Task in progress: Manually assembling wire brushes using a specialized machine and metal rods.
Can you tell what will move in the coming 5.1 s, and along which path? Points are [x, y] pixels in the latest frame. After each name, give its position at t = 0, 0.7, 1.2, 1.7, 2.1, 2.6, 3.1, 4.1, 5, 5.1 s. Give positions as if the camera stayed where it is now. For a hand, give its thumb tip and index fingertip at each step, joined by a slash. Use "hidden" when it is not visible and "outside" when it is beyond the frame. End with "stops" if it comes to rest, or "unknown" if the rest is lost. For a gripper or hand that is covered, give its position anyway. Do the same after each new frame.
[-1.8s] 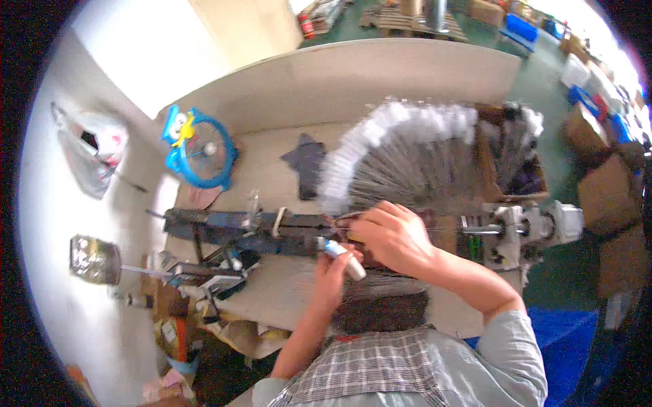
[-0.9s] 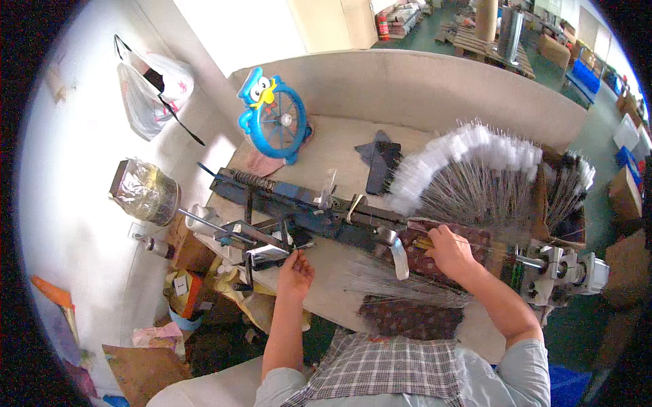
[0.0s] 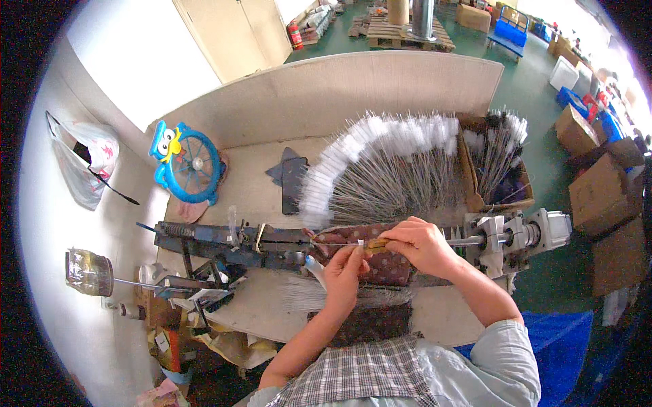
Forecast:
small yellow bristle holder: [376, 245] [333, 241] [328, 244] [328, 240] [324, 243] [327, 243] [326, 242] [334, 252] [349, 263] [349, 263]
wire brush stem: [387, 242] [378, 240] [379, 242] [378, 240] [373, 243] [377, 243] [376, 242] [380, 244] [385, 243] [385, 243]
white bristle tuft: [360, 245] [331, 243] [324, 245] [327, 243] [325, 245] [328, 245] [327, 244] [332, 243] [346, 244] [346, 244]
left hand: [358, 251]/[362, 248] [327, 249]/[336, 252] [308, 251]/[323, 250] [330, 247]/[331, 245] [320, 250]/[327, 247] [321, 251]/[329, 249] [332, 247]/[330, 244] [305, 260]/[329, 249] [200, 319]/[208, 316] [212, 319]/[217, 314]
right hand: [390, 246]/[384, 237] [343, 241]/[345, 237] [331, 254]/[332, 235] [350, 254]/[344, 241] [340, 257]/[332, 242] [337, 254]/[332, 237] [345, 255]/[339, 240] [370, 265]/[365, 255] [384, 291]/[388, 289] [394, 285]/[394, 282]

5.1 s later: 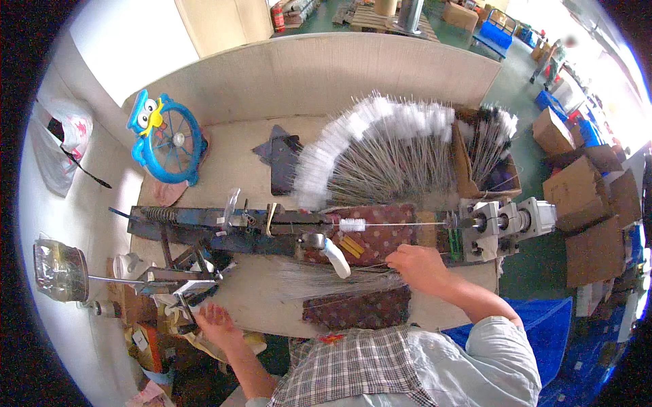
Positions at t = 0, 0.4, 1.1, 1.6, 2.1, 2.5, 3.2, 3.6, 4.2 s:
white clamp lever handle: [337, 258] [352, 259] [278, 257] [278, 257] [278, 257] [278, 257] [333, 261] [320, 255] [325, 257]
wire brush stem: [387, 225] [387, 225] [395, 222] [379, 210] hidden hidden hidden hidden hidden
wire brush stem: hidden hidden [385, 195] [395, 185] [389, 217] [388, 224] [387, 225] [381, 225] [381, 225]
left hand: [197, 313]/[201, 308] [342, 246]/[349, 247] [415, 241]/[412, 232] [403, 205]/[403, 205] [360, 197]/[361, 192] [312, 266]/[316, 264] [323, 250]/[326, 247] [333, 260]/[324, 261] [221, 276]/[228, 276]
right hand: [394, 268]/[393, 265] [403, 270]/[395, 259] [452, 216]/[444, 206] [433, 219]/[435, 216] [408, 224]/[406, 217] [339, 229]/[338, 225] [345, 237]/[339, 229] [345, 257]/[346, 250] [366, 254]/[355, 248]

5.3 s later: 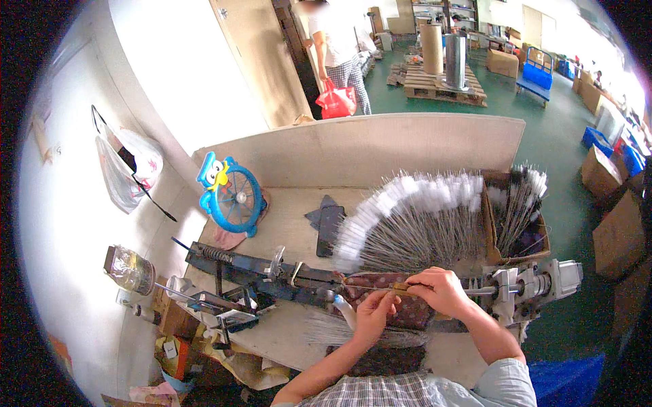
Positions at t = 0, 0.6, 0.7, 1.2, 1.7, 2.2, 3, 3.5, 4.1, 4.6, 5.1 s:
small yellow bristle holder: [401, 289] [364, 275] [356, 281] [358, 285] [358, 287] [356, 290] [355, 285] [355, 287] [355, 285] [356, 284] [360, 288]
wire brush stem: [405, 289] [404, 284] [401, 286] [401, 287] [401, 289] [395, 288] [395, 289] [390, 289] [388, 290] [388, 290] [383, 292]
white bristle tuft: [392, 288] [363, 285] [360, 289] stops
left hand: [391, 295]/[396, 293] [364, 290]/[370, 294] [364, 291]/[369, 295] [356, 292]/[362, 298] [351, 292]/[359, 296] [333, 290]/[354, 283] [359, 291]/[360, 287] [349, 290]/[356, 289] [357, 292]/[358, 289] [340, 291]/[356, 287] [332, 291]/[357, 283]
right hand: [411, 290]/[409, 282] [374, 283]/[375, 274] [367, 286]/[367, 279] [365, 287]/[367, 281] [365, 286]/[364, 280] [352, 298]/[356, 279] [372, 298]/[366, 285] [363, 295]/[359, 282] [369, 297]/[367, 285] [361, 294]/[360, 278] [380, 296]/[381, 284]

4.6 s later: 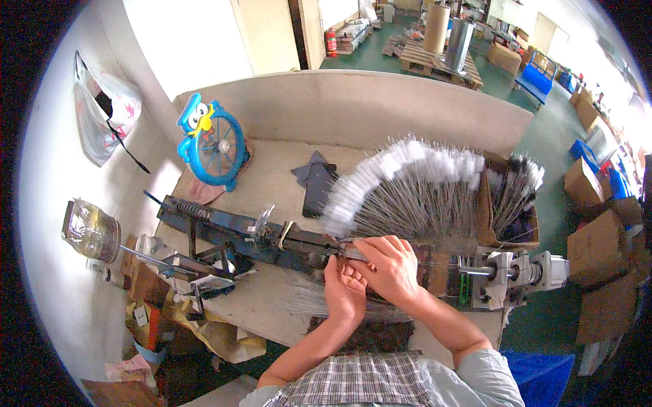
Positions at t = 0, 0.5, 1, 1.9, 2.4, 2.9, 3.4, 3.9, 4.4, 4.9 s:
white clamp lever handle: hidden hidden hidden [351, 287] [354, 285] [296, 272] [296, 272] [296, 272] [296, 272] [346, 282]
small yellow bristle holder: [352, 251] [355, 255] [354, 259] [358, 263] [358, 263] [358, 263] [358, 263] [358, 263] hidden hidden
wire brush stem: [400, 260] [395, 263] [433, 256] [417, 266] [417, 266] [417, 266] [399, 262] hidden hidden hidden
wire brush stem: hidden hidden hidden hidden hidden hidden [417, 232] [406, 265] [395, 262] [402, 261]
white bristle tuft: [352, 253] [353, 253] [359, 251] [368, 256] [368, 256] [368, 256] [364, 259] hidden hidden hidden
left hand: [332, 258]/[350, 255] [324, 257]/[350, 249] [333, 263]/[345, 254] [207, 306]/[216, 303] [361, 274]/[364, 279] [332, 310]/[345, 329] [439, 268]/[437, 264] [365, 284]/[366, 272] [288, 272]/[308, 278] [337, 274]/[337, 279]
right hand: [356, 263]/[358, 244] [377, 266]/[379, 253] [395, 275]/[396, 266] [390, 351]/[394, 348] [405, 341]/[404, 335] [471, 306]/[466, 303] [468, 264]/[463, 250] [417, 269]/[418, 263] [339, 254]/[339, 252] [350, 256]/[351, 253]

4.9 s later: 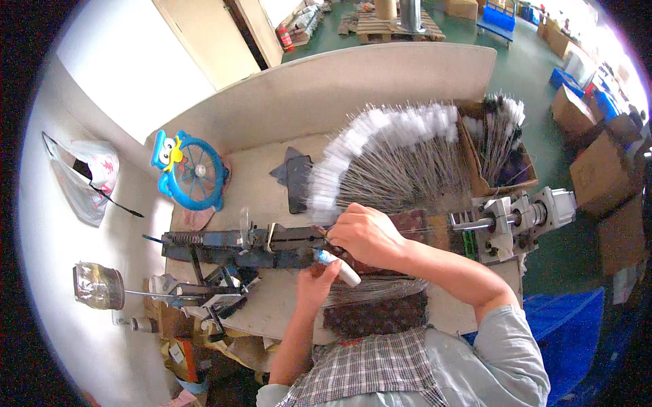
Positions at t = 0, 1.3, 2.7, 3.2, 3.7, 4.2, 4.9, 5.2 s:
small yellow bristle holder: hidden [366, 264] [346, 236] [350, 241] [337, 238] stops
white bristle tuft: hidden [247, 284] [337, 240] [328, 240] stops
left hand: [336, 262]/[338, 267] [252, 290]/[255, 291] [340, 244]/[346, 247] [317, 245]/[341, 240] [336, 246]/[337, 242] [337, 248]/[339, 246] [343, 245]/[340, 240] [336, 244]/[338, 242]
right hand: [340, 243]/[339, 239] [378, 264]/[367, 257] [354, 235]/[355, 230] [347, 246]/[348, 230] [350, 251]/[341, 239] [351, 252]/[342, 238] [360, 249]/[353, 236] [353, 251]/[346, 236]

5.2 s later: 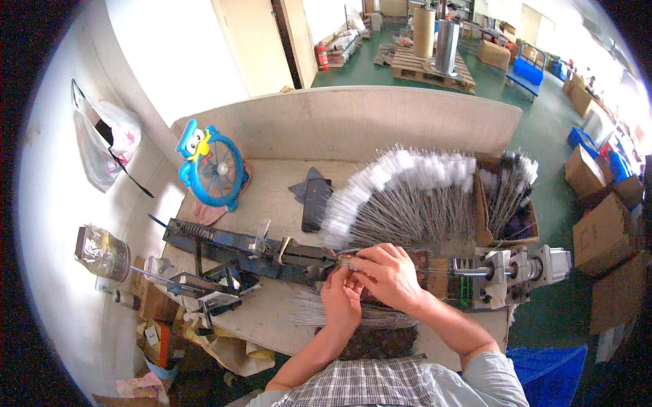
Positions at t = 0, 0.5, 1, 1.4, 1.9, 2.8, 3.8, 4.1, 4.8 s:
wire brush stem: [397, 267] [397, 266] [398, 266] [395, 270] [401, 265] [401, 265] [401, 265] [396, 272] [399, 251]
white bristle tuft: [347, 264] [348, 265] [349, 261] [352, 265] [371, 262] [371, 262] [371, 262] [372, 273] hidden
left hand: [343, 268]/[346, 266] [343, 268]/[346, 266] [349, 269]/[348, 264] [312, 271]/[344, 264] [327, 292]/[332, 283] [253, 313]/[260, 313] [395, 300]/[402, 300] [432, 266]/[435, 259] [398, 266]/[400, 257]
right hand: [359, 276]/[356, 262] [359, 273]/[354, 260] [363, 275]/[359, 261] [380, 281]/[379, 273] [393, 298]/[388, 287] [409, 306]/[412, 303] [419, 308]/[408, 296] [416, 311]/[405, 303] [414, 308]/[412, 301]

